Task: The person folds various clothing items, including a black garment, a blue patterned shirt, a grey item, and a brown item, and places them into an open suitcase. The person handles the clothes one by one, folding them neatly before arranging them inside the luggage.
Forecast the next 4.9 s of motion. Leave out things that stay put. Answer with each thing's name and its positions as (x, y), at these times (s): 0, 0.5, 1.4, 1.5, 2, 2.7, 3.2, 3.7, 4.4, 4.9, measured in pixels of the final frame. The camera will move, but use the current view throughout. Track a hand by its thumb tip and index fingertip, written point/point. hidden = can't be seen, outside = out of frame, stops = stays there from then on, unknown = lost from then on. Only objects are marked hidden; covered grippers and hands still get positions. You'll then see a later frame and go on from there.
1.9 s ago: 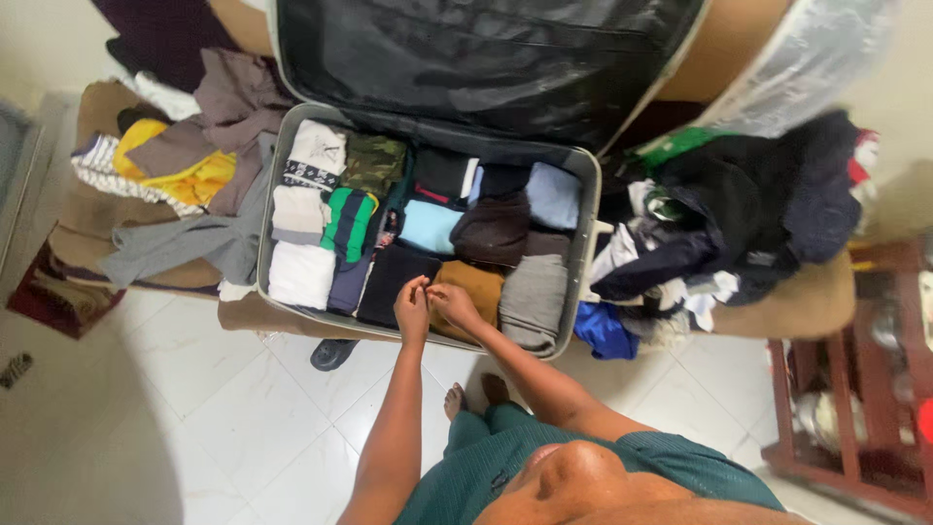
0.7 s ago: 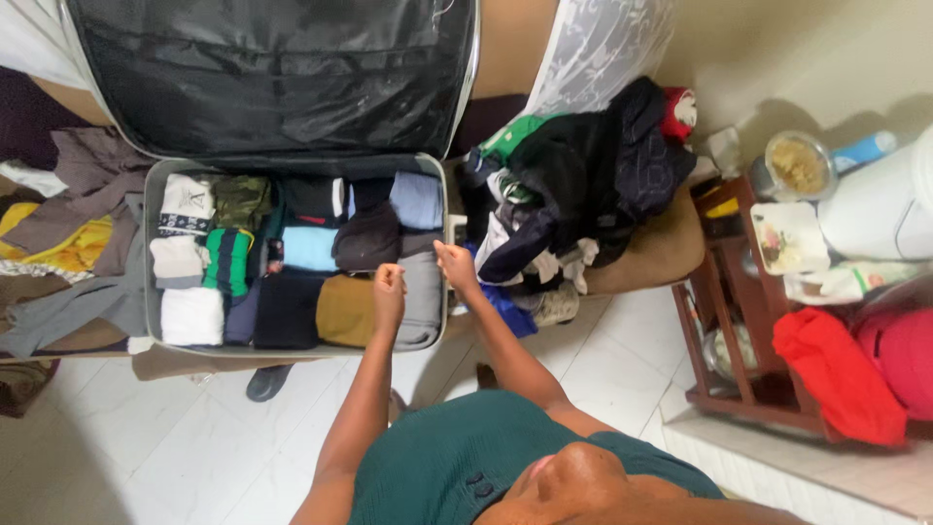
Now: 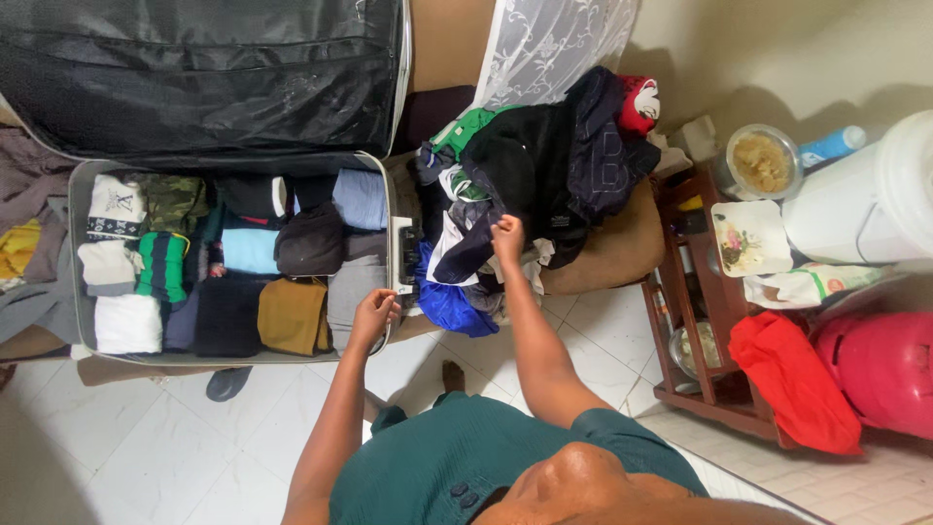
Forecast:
navy patterned trousers with black lining: (542, 168) (544, 169) (515, 91) (476, 96) (352, 204) (327, 226) (294, 169) (271, 209) (279, 241) (293, 258)
left hand: (395, 295)/(399, 292) (388, 299)/(393, 296) (443, 245)/(439, 224) (458, 241)/(428, 187) (288, 203)/(290, 195) (221, 238)/(190, 227) (47, 201)/(66, 208) (42, 185)/(80, 192) (165, 188)/(183, 198) (176, 209)/(180, 192)
right hand: (489, 217)/(502, 207) (502, 216)/(511, 206) (532, 56)/(530, 36) (477, 62)/(470, 37) (306, 140)/(334, 118) (148, 174)/(188, 150) (188, 71)/(231, 41) (214, 66)/(227, 61) (188, 213)/(190, 205) (205, 239)/(212, 203)

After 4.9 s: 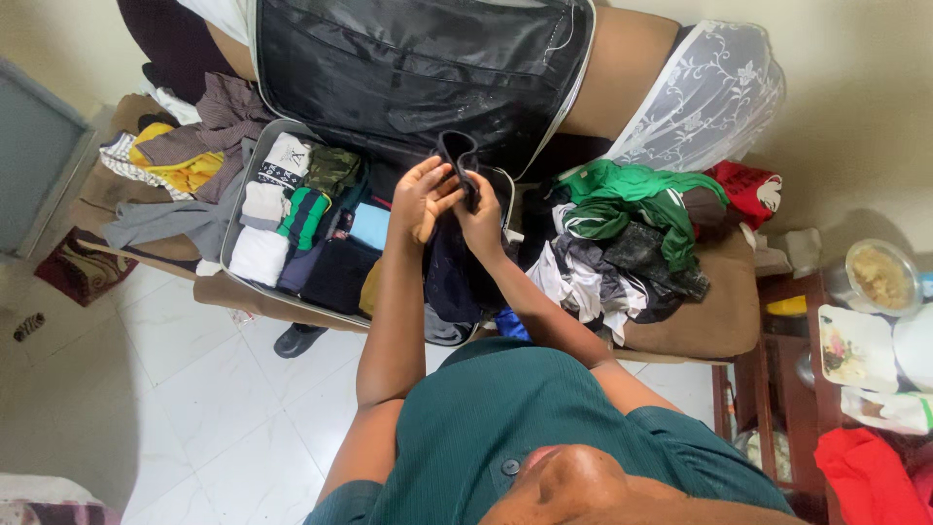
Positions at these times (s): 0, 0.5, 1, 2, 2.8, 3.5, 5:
navy patterned trousers with black lining: (453, 241) (466, 221) (485, 226) (497, 234) (478, 208) (483, 202) (493, 165)
left hand: (436, 169)/(438, 158) (454, 170)/(436, 134) (466, 191)/(462, 169) (510, 188)/(496, 126) (470, 140)/(460, 131) (480, 113)/(470, 97) (488, 220)/(432, 201)
right hand: (449, 197)/(461, 172) (495, 172)/(487, 164) (533, 140)/(525, 144) (523, 112)/(501, 132) (482, 205)/(505, 148) (512, 213)/(490, 185) (536, 172)/(505, 148)

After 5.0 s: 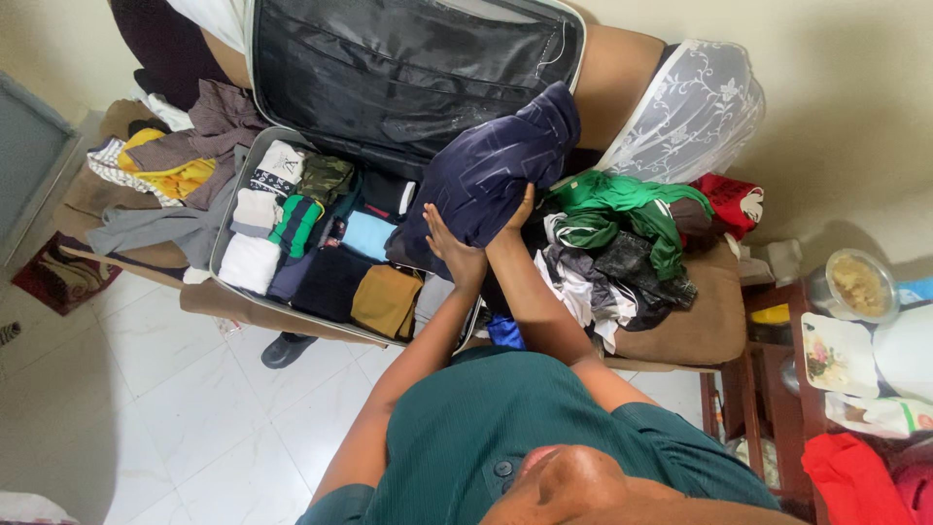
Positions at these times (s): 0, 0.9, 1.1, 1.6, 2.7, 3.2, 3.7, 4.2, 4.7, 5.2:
navy patterned trousers with black lining: (488, 172) (469, 183) (469, 185) (450, 195) (487, 192) (484, 196) (482, 210) (476, 215) (422, 212) (389, 218)
left hand: (484, 226)/(429, 207) (440, 213)/(432, 204) (443, 209)/(441, 199) (458, 187)/(437, 168) (475, 220)/(447, 201) (444, 221)/(432, 240) (450, 225)/(468, 221) (448, 236)/(466, 227) (385, 244)/(399, 234) (352, 231)/(361, 225)
right hand: (530, 180)/(499, 157) (526, 194)/(580, 176) (495, 172)/(522, 121) (504, 216)/(490, 184) (530, 193)/(519, 187) (533, 203)/(519, 193) (526, 208)/(505, 203) (523, 207)/(500, 209) (467, 208)/(444, 202) (429, 220)/(409, 207)

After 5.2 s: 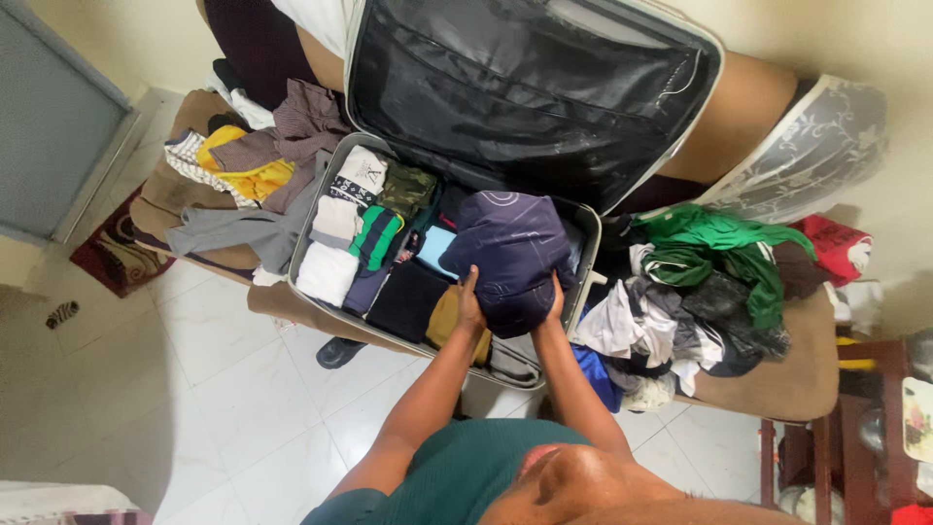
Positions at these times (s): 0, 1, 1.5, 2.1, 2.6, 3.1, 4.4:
navy patterned trousers with black lining: (510, 255) (463, 229) (459, 226) (460, 221) (458, 228) (453, 226) (445, 228)
left hand: (474, 267)/(476, 258) (443, 242)/(448, 229) (448, 236)/(430, 249) (470, 232)/(457, 202) (469, 234)/(454, 207) (467, 240)/(455, 217) (588, 313)/(592, 316)
right hand: (554, 262)/(532, 245) (496, 200)/(473, 206) (492, 189)/(476, 200) (487, 203)/(510, 195) (470, 219)/(486, 200) (472, 232)/(480, 205) (630, 282)/(626, 272)

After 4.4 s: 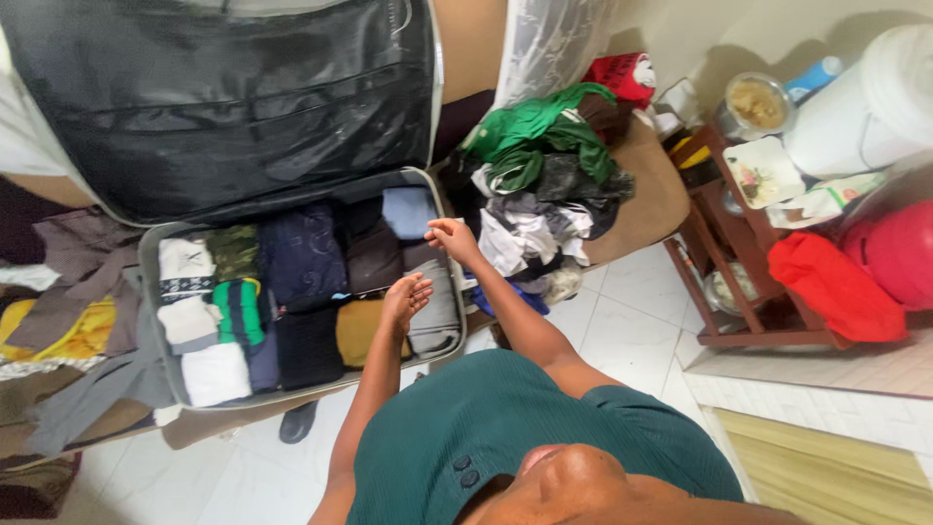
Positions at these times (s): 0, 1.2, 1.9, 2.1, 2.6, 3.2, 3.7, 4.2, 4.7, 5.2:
small grey denim jeans with G patch: (571, 178) (571, 180) (567, 133) (560, 111) (526, 134) (402, 212) (419, 235) (421, 211) (433, 206) (413, 191)
left hand: (413, 273)/(422, 271) (479, 233)/(482, 233) (468, 228)/(474, 229) (460, 226)/(467, 225) (444, 185)/(486, 190) (369, 213)/(406, 187) (333, 234)/(372, 215) (379, 217)/(337, 184) (367, 206)/(352, 210) (370, 174)/(364, 168)
right hand: (429, 226)/(423, 220) (613, 174)/(603, 184) (576, 91)/(564, 97) (586, 56)/(569, 59) (614, 65)/(578, 51) (475, 195)/(484, 173) (431, 166)/(431, 159) (440, 149)/(436, 119) (455, 152)/(477, 150) (432, 156)/(423, 141)

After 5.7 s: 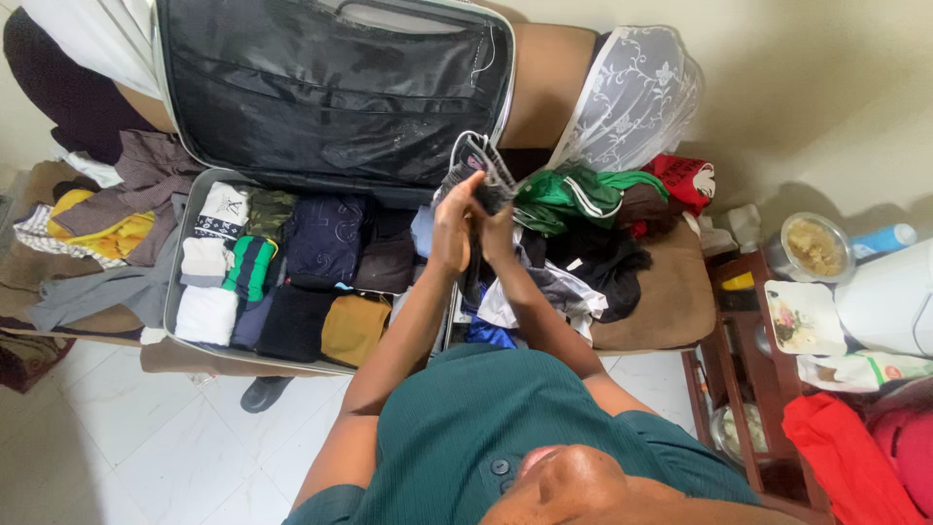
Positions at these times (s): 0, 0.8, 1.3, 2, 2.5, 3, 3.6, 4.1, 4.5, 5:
small grey denim jeans with G patch: (475, 182) (500, 202) (502, 186) (472, 202) (464, 205) (467, 190) (476, 222) (467, 230) (472, 208) (461, 205)
left hand: (463, 189)/(480, 175) (504, 172)/(469, 138) (500, 236)/(474, 189) (448, 222)/(455, 210) (464, 221)/(474, 210) (480, 211)/(454, 179) (452, 170)/(430, 156) (445, 164)/(449, 177) (429, 192)/(409, 179) (414, 225)/(429, 218)
right hand: (466, 197)/(473, 187) (523, 187)/(515, 177) (530, 182)/(498, 175) (493, 210)/(490, 204) (484, 204)/(490, 177) (461, 225)/(474, 200) (515, 213)/(506, 199) (485, 215)/(484, 204) (496, 205)/(490, 201) (490, 209)/(474, 206)

